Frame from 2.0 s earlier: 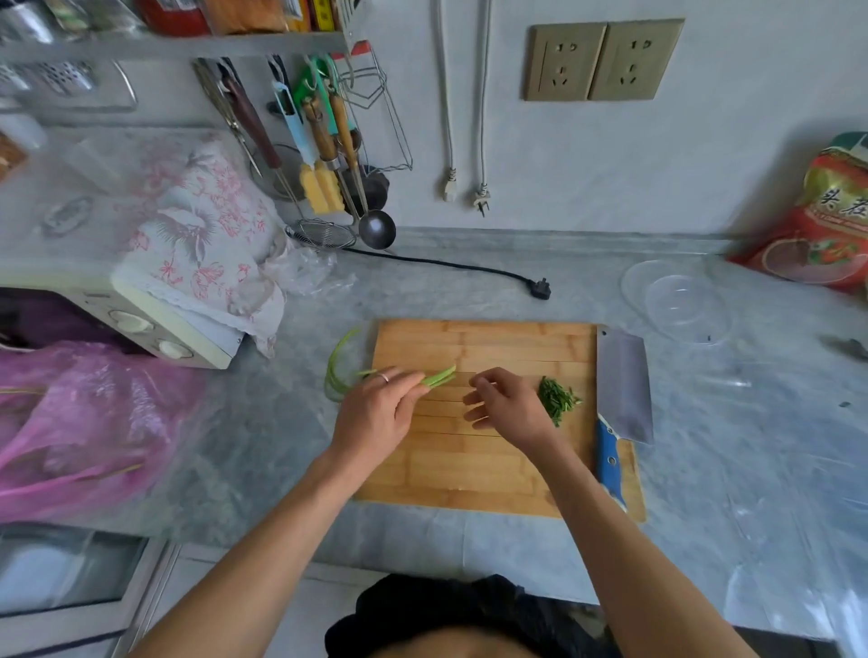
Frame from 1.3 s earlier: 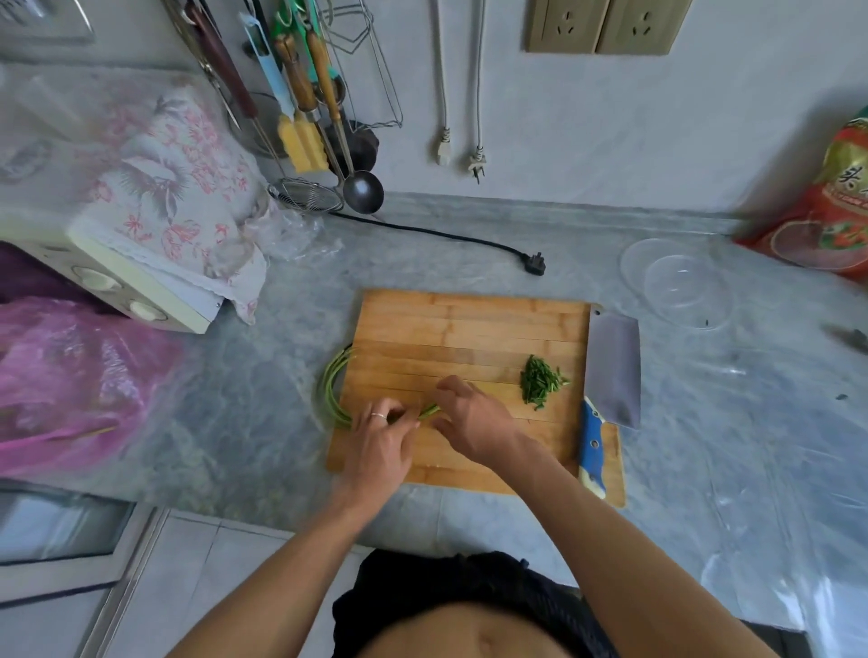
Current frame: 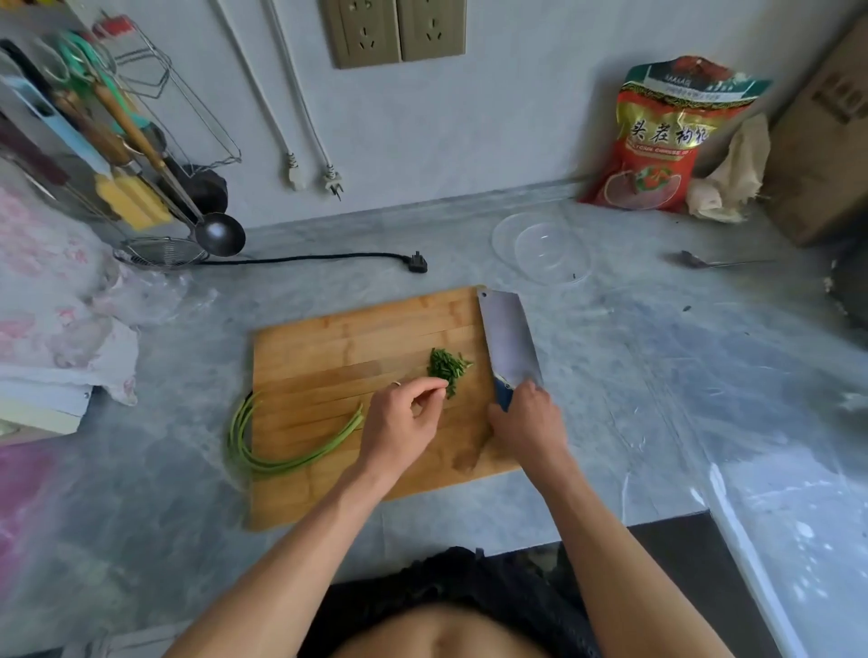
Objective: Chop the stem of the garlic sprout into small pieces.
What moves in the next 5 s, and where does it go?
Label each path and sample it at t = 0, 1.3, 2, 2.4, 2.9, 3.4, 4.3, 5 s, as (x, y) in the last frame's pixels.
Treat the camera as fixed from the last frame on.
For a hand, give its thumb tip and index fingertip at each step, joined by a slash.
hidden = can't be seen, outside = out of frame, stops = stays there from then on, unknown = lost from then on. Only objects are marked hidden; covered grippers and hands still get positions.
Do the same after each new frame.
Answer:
bunch of green garlic sprouts: (264, 464) (233, 460) (231, 461) (227, 465) (222, 457) (223, 413) (206, 410) (206, 420)
cleaver with blue handle: (511, 355) (363, 406) (359, 408) (352, 412) (347, 415) (348, 387) (331, 379) (333, 395)
left hand: (438, 391)/(445, 382) (332, 444)/(337, 429) (331, 447)/(330, 433) (332, 445)/(332, 435) (331, 439)/(334, 431) (320, 415)/(326, 405) (322, 414)/(326, 406) (326, 420)/(330, 411)
right hand: (499, 402)/(518, 400) (399, 443)/(418, 448) (398, 453)/(421, 454) (392, 458)/(416, 459) (382, 440)/(419, 464) (373, 411)/(403, 452) (358, 406)/(388, 442) (364, 414)/(377, 451)

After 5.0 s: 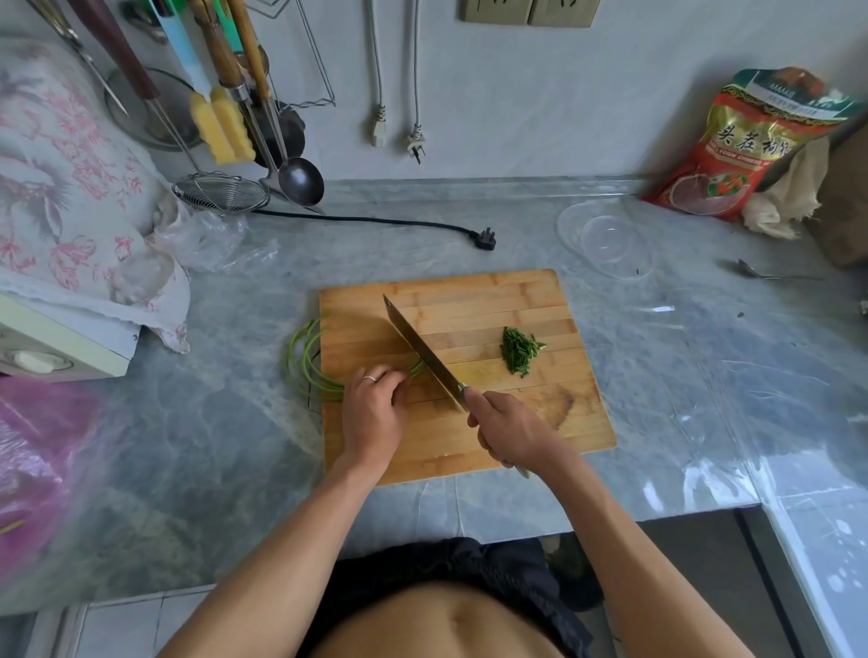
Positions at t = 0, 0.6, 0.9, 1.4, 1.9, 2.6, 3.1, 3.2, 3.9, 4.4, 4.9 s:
cleaver with blue handle: (434, 362) (422, 368) (422, 365) (425, 365) (421, 364) (422, 364) (432, 352) (438, 346) (453, 363) (465, 370) (489, 342)
left hand: (400, 388)/(406, 380) (400, 388)/(411, 370) (402, 384)/(408, 371) (402, 382)/(412, 371) (397, 399)/(411, 375) (399, 393)/(409, 376) (398, 386)/(405, 376) (396, 387)/(403, 377) (397, 385)/(397, 375) (433, 334)/(438, 308) (391, 349)/(398, 345)
right hand: (465, 384)/(470, 423) (453, 405)/(481, 446) (453, 399)/(478, 437) (455, 394)/(469, 435) (445, 396)/(467, 435) (448, 397)/(468, 438) (465, 367)/(468, 419) (474, 366)/(474, 417) (470, 411)/(499, 416) (473, 425)/(505, 424) (498, 390)/(525, 400)

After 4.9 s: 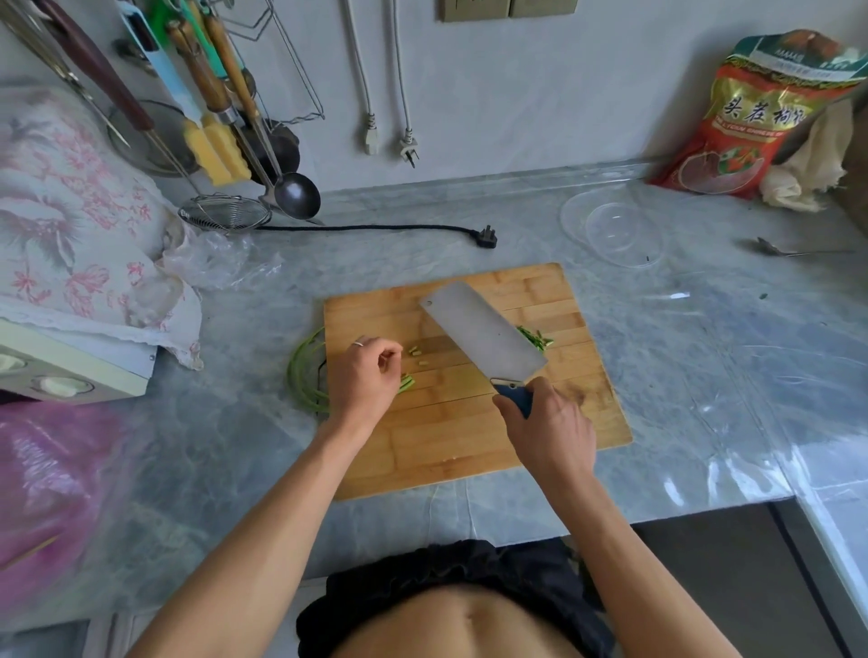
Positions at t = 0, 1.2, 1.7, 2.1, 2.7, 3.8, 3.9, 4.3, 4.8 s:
bunch of green garlic sprouts: (301, 388) (301, 388) (301, 388) (301, 388) (301, 388) (286, 383) (294, 387) (304, 386) (323, 376)
cleaver with blue handle: (490, 342) (486, 335) (465, 339) (456, 332) (357, 349) (414, 351) (431, 351) (428, 365) (429, 363)
small trimmed sprout ends: (414, 351) hidden hidden hidden (256, 446) (279, 439) stops
left hand: (393, 355)/(399, 351) (401, 352)/(407, 357) (392, 349)/(399, 353) (381, 344)/(399, 349) (290, 448)/(290, 443) (369, 398)/(364, 384) (391, 395)/(384, 379) (396, 393)/(398, 389) (408, 390)/(410, 374)
right hand: (501, 391)/(530, 399) (496, 383)/(518, 395) (474, 388)/(496, 403) (465, 377)/(483, 393) (382, 388)/(405, 406) (448, 388)/(465, 419) (464, 389)/(481, 422) (460, 395)/(480, 433) (458, 396)/(469, 432)

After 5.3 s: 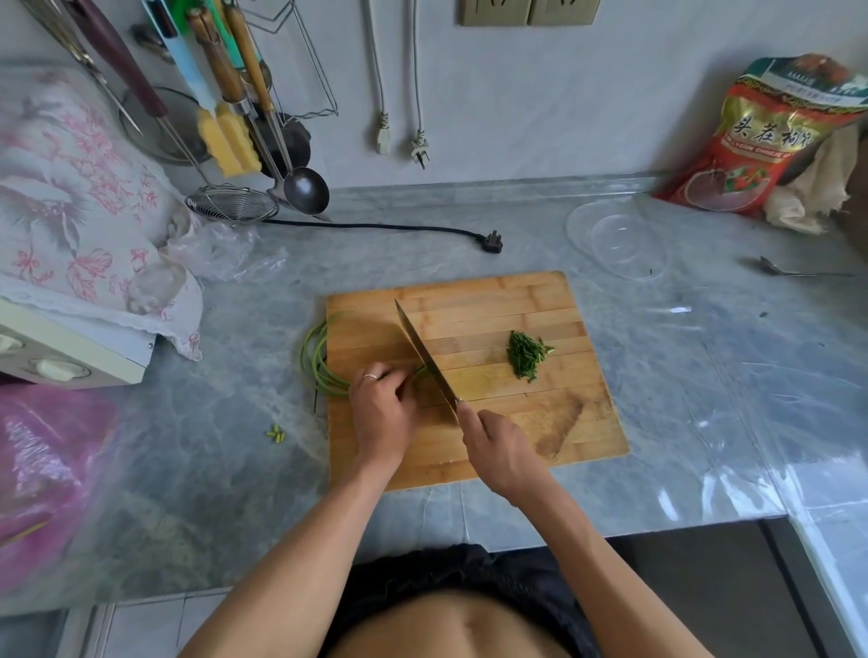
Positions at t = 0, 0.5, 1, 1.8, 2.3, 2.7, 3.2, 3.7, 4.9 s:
cleaver with blue handle: (434, 366) (428, 377) (424, 378) (436, 367) (419, 380) (415, 374) (426, 370) (414, 388) (414, 372)
left hand: (408, 380)/(413, 372) (412, 382)/(414, 380) (409, 382)/(412, 374) (398, 396)/(410, 379) (406, 386)/(415, 379) (398, 397)/(410, 381) (389, 398)/(406, 379) (392, 391)/(401, 384) (372, 404)/(394, 386)
right hand: (459, 400)/(465, 439) (458, 411)/(468, 447) (453, 413)/(467, 442) (461, 387)/(463, 437) (454, 411)/(464, 446) (443, 409)/(460, 447) (451, 395)/(460, 438) (459, 404)/(458, 441) (441, 407)/(461, 453)

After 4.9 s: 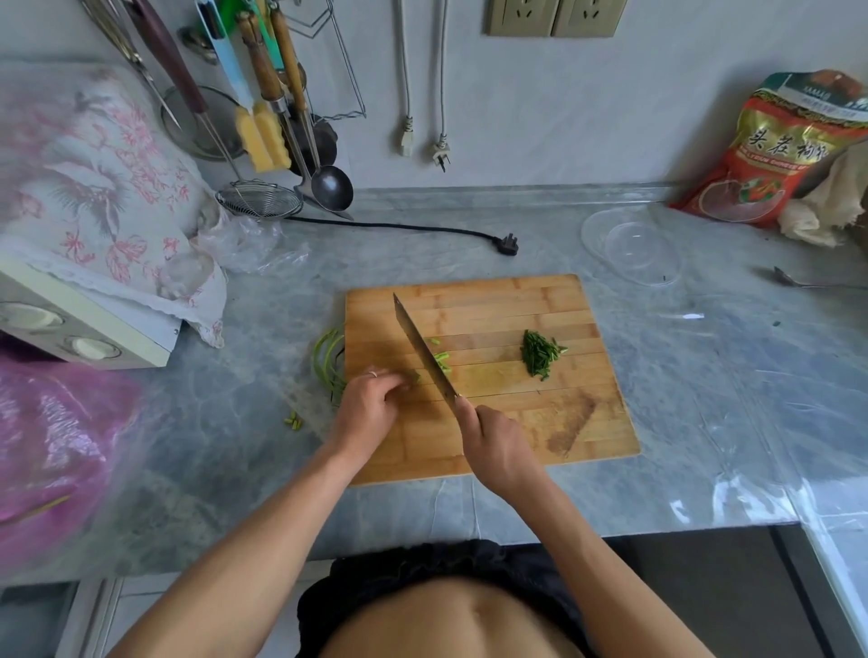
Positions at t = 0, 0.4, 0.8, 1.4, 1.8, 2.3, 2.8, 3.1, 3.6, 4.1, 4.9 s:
cleaver with blue handle: (431, 362) (424, 380) (421, 379) (445, 371) (429, 371) (433, 377) (428, 375) (423, 376) (426, 375) (427, 376) (444, 371)
left hand: (387, 395)/(409, 379) (404, 383)/(410, 379) (407, 380)/(412, 375) (406, 386)/(407, 379) (397, 390)/(403, 379) (408, 382)/(411, 377) (397, 391)/(398, 385) (396, 390)/(398, 384) (392, 396)/(398, 385) (406, 384)/(412, 377) (399, 392)/(407, 376)
right hand: (457, 397)/(475, 443) (455, 415)/(479, 456) (454, 414)/(476, 455) (477, 389)/(475, 445) (458, 407)/(480, 449) (469, 407)/(482, 443) (463, 402)/(483, 446) (455, 407)/(480, 452) (461, 406)/(482, 450) (461, 411)/(481, 451) (472, 390)/(473, 448)

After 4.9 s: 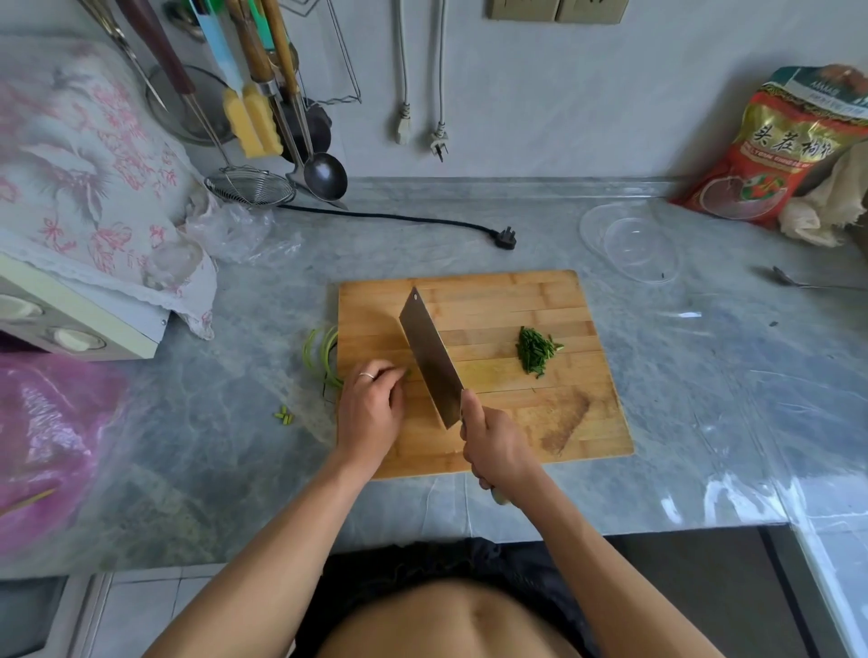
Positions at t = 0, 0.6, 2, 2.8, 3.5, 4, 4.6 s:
cleaver with blue handle: (437, 366) (419, 374) (414, 382) (424, 379) (413, 383) (403, 383) (422, 370)
left hand: (391, 386)/(400, 370) (396, 378)/(398, 374) (386, 385)/(392, 375) (382, 387)/(390, 375) (386, 385)/(393, 378) (383, 389)/(394, 381) (388, 384)/(384, 381)
right hand: (465, 387)/(465, 445) (456, 407)/(466, 439) (448, 416)/(458, 455) (448, 402)/(450, 462) (443, 418)/(463, 462) (432, 418)/(455, 456) (445, 398)/(453, 449)

